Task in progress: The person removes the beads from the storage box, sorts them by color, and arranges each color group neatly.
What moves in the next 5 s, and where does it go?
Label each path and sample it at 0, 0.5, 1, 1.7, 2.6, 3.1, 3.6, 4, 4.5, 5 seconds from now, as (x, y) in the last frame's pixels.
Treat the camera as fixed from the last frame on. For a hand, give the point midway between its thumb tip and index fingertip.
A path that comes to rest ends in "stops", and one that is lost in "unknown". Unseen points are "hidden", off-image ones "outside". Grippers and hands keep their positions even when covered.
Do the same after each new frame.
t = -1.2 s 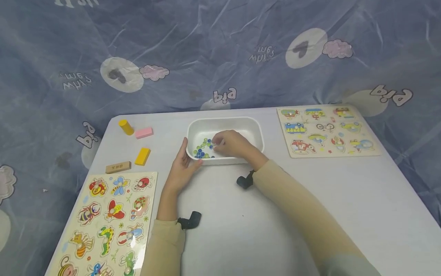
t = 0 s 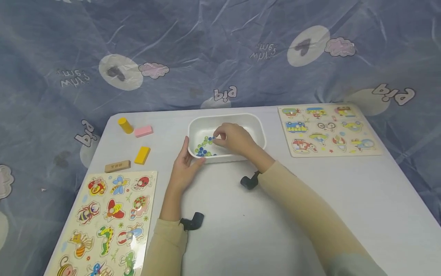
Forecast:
blue glass bead: (214, 138) (219, 152) (219, 172) (216, 180) stops
green glass bead: hidden (213, 141) (213, 141) (213, 141) (213, 141) (213, 141) (214, 139) (215, 137) (220, 162) (217, 194)
right hand: (218, 139) (224, 154) (223, 175) (220, 182) (220, 140) (217, 139) (218, 139) (219, 138) (224, 164) (221, 197)

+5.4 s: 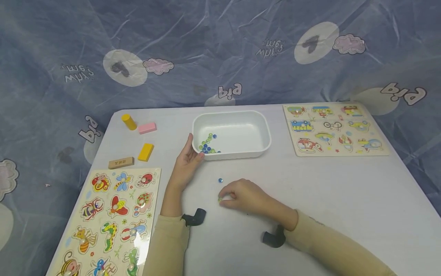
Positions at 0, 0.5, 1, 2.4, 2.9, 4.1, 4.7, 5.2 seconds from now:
blue glass bead: (214, 136) (214, 136) (214, 136) (215, 136) (214, 136) (229, 177) (229, 181) (229, 181)
right hand: (225, 202) (224, 202) (226, 170) (220, 137) (218, 138) (234, 179) stops

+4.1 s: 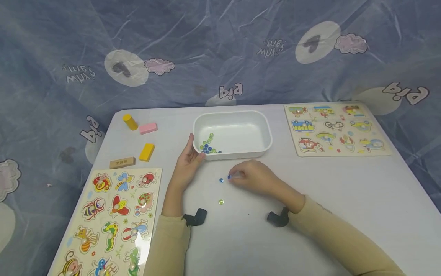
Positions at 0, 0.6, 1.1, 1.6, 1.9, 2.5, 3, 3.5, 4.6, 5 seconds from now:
green glass bead: hidden hidden hidden hidden hidden hidden hidden (215, 146) (226, 169) (230, 194)
right hand: (234, 179) (233, 183) (234, 182) (233, 150) (229, 141) (218, 149) (217, 148) (219, 147) (231, 172) (235, 197)

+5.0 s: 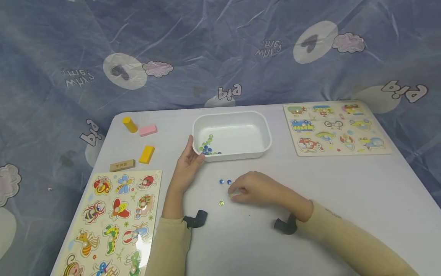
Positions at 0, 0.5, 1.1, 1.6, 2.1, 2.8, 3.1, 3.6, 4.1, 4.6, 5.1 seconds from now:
green glass bead: (230, 195) (231, 205) stops
blue glass bead: hidden hidden hidden hidden hidden hidden (208, 147) (214, 140) (230, 156) (240, 180) (238, 182)
right hand: (235, 197) (235, 208) (235, 195) (228, 148) (218, 145) (214, 150) (213, 150) (219, 141) (235, 159) (245, 182) (243, 184)

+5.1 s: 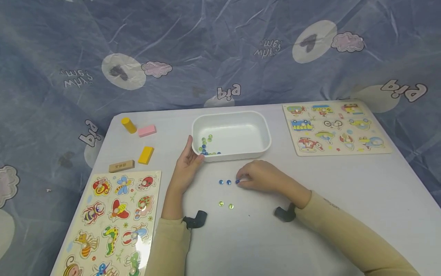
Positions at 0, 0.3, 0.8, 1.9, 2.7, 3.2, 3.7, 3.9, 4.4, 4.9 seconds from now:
green glass bead: (210, 136) (210, 136) (210, 136) (210, 136) (218, 135) (232, 161) (240, 198) (240, 203) stops
right hand: (242, 184) (242, 182) (236, 154) (215, 136) (222, 137) (236, 164) (245, 201) (245, 206) (245, 206) (234, 164)

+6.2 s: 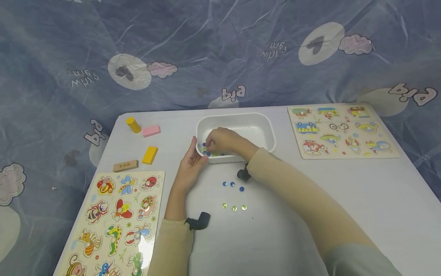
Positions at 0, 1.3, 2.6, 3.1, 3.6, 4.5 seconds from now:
blue glass bead: hidden (216, 141) (251, 182) stops
right hand: (211, 150) (221, 142) (255, 184) (254, 171) (237, 149) (217, 152)

